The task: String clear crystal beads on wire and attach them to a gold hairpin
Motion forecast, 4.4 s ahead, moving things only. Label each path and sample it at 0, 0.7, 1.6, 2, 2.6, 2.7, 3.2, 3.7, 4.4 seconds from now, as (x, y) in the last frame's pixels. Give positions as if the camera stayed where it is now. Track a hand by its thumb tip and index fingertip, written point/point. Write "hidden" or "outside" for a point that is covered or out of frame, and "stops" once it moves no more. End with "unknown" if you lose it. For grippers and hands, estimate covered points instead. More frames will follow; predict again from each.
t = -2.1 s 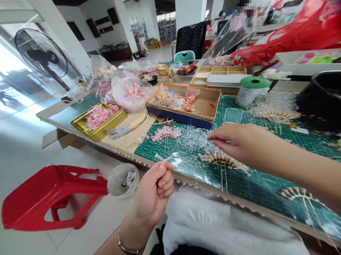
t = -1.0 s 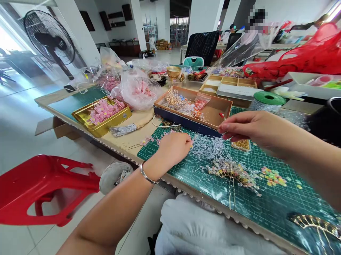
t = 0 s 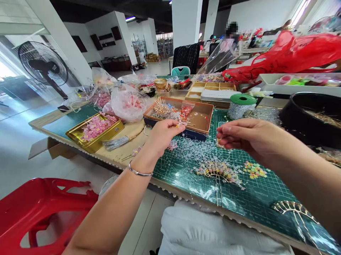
beaded wire sprig: (184, 125) (295, 247) outside outside outside outside outside outside outside
left hand: (187, 127)/(184, 131) outside outside outside outside outside outside outside outside

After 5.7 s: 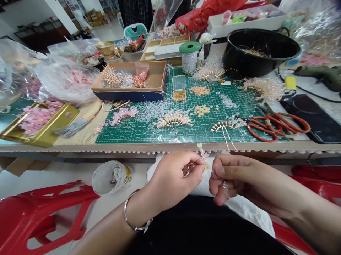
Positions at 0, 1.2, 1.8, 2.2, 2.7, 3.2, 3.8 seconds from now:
beaded wire sprig: (205, 159) (208, 170) (209, 161) (210, 166) (209, 167) (205, 161) (203, 159)
left hand: (204, 167)/(203, 172) (203, 174)/(204, 179) (210, 166)/(209, 173) (208, 172)/(208, 177) (208, 172)/(204, 176) (210, 171)/(202, 173) (210, 169)/(199, 170)
right hand: (213, 167)/(218, 180) (218, 173)/(225, 185) (209, 165)/(215, 175) (211, 170)/(216, 179) (212, 173)/(216, 178) (215, 174)/(220, 180) (211, 175)/(206, 176)

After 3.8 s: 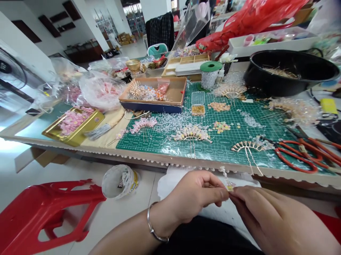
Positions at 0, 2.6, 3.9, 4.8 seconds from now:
beaded wire sprig: (228, 183) (227, 176) (236, 192) (236, 193)
left hand: (240, 197)/(224, 194) (226, 177)/(235, 189) (244, 208)/(237, 211) (239, 210)/(236, 214)
right hand: (237, 202)/(230, 201) (245, 199)/(249, 210) (245, 193)/(251, 216) (244, 212)/(247, 225)

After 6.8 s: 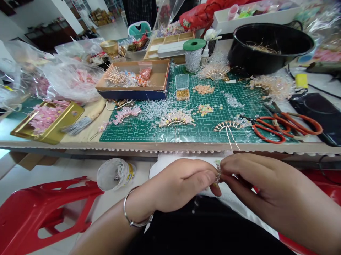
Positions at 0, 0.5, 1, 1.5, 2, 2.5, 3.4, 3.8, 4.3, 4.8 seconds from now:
beaded wire sprig: (218, 174) (219, 171) (220, 170) (219, 169) (221, 172) (221, 176) (223, 156) (215, 167) (218, 202) (215, 159)
left hand: (218, 174)/(223, 197) (215, 185)/(212, 195) (219, 179)/(212, 196) (216, 175)/(218, 174) (215, 178)/(215, 185) (201, 170)/(205, 172) (205, 164)/(208, 168) (212, 192)/(213, 194) (215, 175)/(214, 183) (218, 199)/(222, 207)
right hand: (228, 177)/(224, 186) (224, 177)/(221, 186) (222, 177)/(228, 189) (216, 172)/(229, 188) (214, 181)/(225, 193) (220, 177)/(226, 188) (223, 156)/(230, 170) (214, 170)/(220, 182) (222, 201)/(230, 213) (223, 167)/(218, 168)

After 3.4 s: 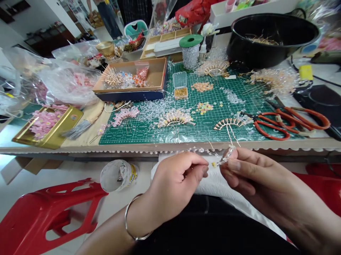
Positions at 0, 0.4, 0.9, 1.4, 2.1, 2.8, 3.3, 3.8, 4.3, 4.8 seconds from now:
beaded wire sprig: (223, 158) (215, 169) (219, 207) (215, 161) (213, 171) (213, 184) (210, 169) (212, 170) (211, 174) (216, 182)
left hand: (205, 167)/(208, 171) (213, 197)/(214, 199) (215, 178)/(215, 187) (220, 204)/(223, 211) (208, 212)/(221, 221) (189, 157)/(193, 162) (210, 195)/(210, 182) (206, 188)/(210, 186) (210, 196)/(216, 201) (204, 171)/(199, 177)
right hand: (223, 159)/(231, 173) (214, 172)/(221, 184) (223, 205)/(232, 219) (223, 168)/(218, 171) (224, 180)/(216, 180) (228, 193)/(220, 192) (226, 190)/(219, 189) (226, 190)/(220, 195) (225, 186)/(218, 189) (225, 190)/(220, 193)

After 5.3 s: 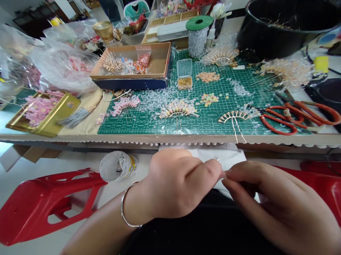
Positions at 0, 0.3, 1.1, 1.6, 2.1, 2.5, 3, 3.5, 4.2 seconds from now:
beaded wire sprig: (219, 163) (215, 165) (221, 175) (217, 173) (223, 167) (220, 170) (215, 166) (213, 155) (215, 168)
left hand: (217, 174)/(216, 171) (213, 176)/(214, 173) (238, 176)/(226, 180) (231, 197)/(221, 181) (258, 182)/(223, 171) (240, 172)/(223, 169) (236, 168)/(217, 169) (228, 159)/(213, 161) (238, 168)/(215, 167)
right hand: (231, 182)/(230, 187) (226, 179)/(229, 189) (239, 187)/(230, 192) unknown

